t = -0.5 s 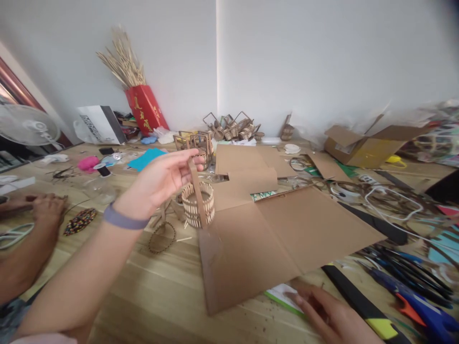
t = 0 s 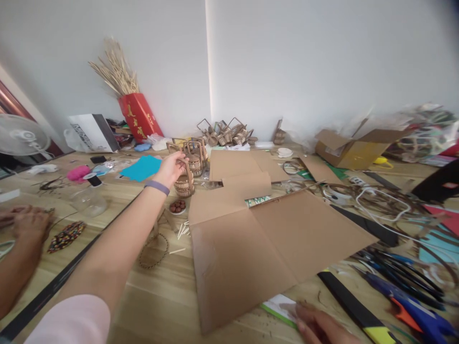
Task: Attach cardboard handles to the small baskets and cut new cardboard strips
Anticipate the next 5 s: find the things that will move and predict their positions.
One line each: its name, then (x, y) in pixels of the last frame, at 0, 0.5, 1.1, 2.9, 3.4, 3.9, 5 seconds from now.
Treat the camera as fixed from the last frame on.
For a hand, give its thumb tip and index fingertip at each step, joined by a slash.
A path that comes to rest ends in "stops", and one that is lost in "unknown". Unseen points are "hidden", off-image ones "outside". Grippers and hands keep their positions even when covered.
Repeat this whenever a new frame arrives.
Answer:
large flattened cardboard sheet: (267, 244) (267, 244) (259, 236) (268, 249) (263, 263) (255, 252) (255, 252)
long cardboard strip with printed back: (282, 310) (282, 310) (282, 310) (331, 203) (323, 234) (311, 278) (324, 299)
black and yellow utility knife: (355, 309) (355, 309) (355, 309) (355, 309) (355, 309) (355, 309) outside
left hand: (180, 148)/(183, 149) (179, 159)/(181, 156) (250, 316)/(258, 281) (213, 264)/(212, 251) (192, 243)/(193, 233) (195, 252)/(197, 244) (263, 297)/(279, 292)

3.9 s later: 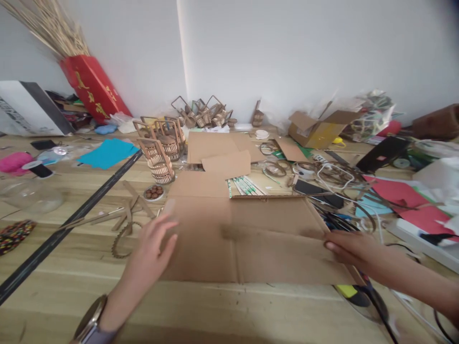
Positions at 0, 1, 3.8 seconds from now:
long cardboard strip with printed back: (280, 241) (289, 255) (262, 268)
black and yellow utility knife: (353, 294) (343, 285) (263, 243)
left hand: (174, 235)/(175, 227) (240, 263)/(254, 257) (221, 272)/(237, 269)
right hand: (322, 236)/(332, 254) (339, 289)/(342, 284) unknown

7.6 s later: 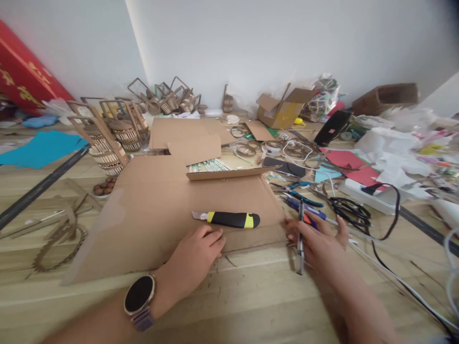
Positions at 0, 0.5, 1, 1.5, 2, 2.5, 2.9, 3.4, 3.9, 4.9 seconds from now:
black and clear pen: (301, 239) (317, 267) (372, 298) (312, 238) (299, 238) (297, 237) (241, 269) (256, 288) (307, 236) (308, 237)
thin tape ring: hidden (305, 255) (334, 255) (350, 236) stops
left hand: (221, 248)/(225, 240) (224, 246)/(230, 236) (224, 245)/(230, 237) (224, 246)/(229, 237) (217, 248)/(221, 244) (217, 261)/(221, 244) (216, 257)/(223, 244) (217, 258)/(222, 245) (215, 246)/(224, 244) (211, 250)/(213, 250)
right hand: (296, 233)/(286, 231) (301, 256)/(308, 256) (333, 276)/(346, 281) (305, 232)/(304, 234) (294, 235)/(290, 237) (288, 233)/(289, 235) (239, 264)/(236, 268) (265, 300)/(252, 305) (297, 232)/(302, 233) (304, 234)/(302, 236)

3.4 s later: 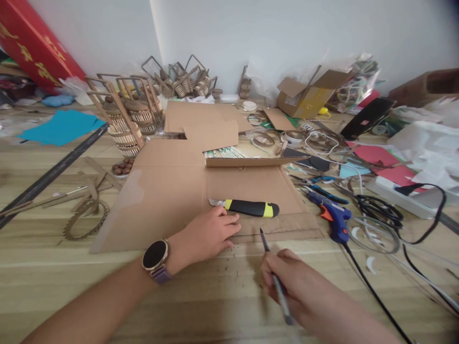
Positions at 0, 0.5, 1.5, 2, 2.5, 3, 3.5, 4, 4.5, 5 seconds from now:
black and clear pen: (275, 277) (331, 233) (329, 234) stops
left hand: (233, 245)/(238, 233) (231, 233)/(240, 232) (227, 236)/(229, 237) (222, 236)/(228, 233) (221, 236)/(228, 233) (223, 234)/(229, 233) (224, 235)/(228, 234) (215, 235)/(222, 237) stops
right hand: (283, 289)/(271, 293) (319, 227)/(324, 229) (326, 230)/(322, 231) (322, 231)/(320, 231) stops

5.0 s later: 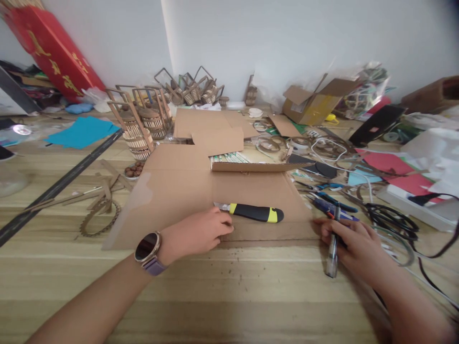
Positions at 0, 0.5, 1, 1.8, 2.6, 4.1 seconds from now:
left hand: (221, 237)/(227, 241) (219, 236)/(228, 241) (220, 236)/(227, 241) (224, 226)/(226, 232) (218, 233)/(226, 232) (217, 231)/(225, 235)

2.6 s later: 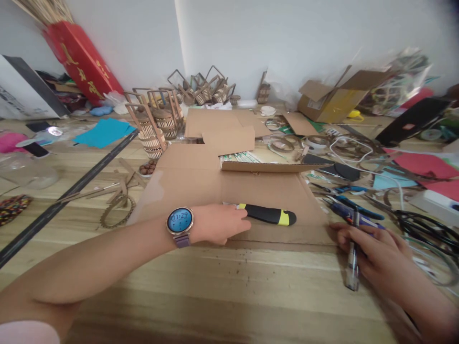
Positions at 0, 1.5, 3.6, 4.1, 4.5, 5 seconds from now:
black and clear pen: (354, 250) (351, 250) (360, 250) (406, 291) (344, 265) (335, 259)
left hand: (226, 232)/(235, 232) (226, 231)/(234, 235) (271, 227)/(269, 241) (271, 233)/(269, 242) unknown
right hand: (350, 244)/(344, 248) (346, 247)/(341, 248) (347, 245)/(345, 245) (331, 261)/(326, 267) (292, 248)/(291, 251) (289, 246)/(287, 248)

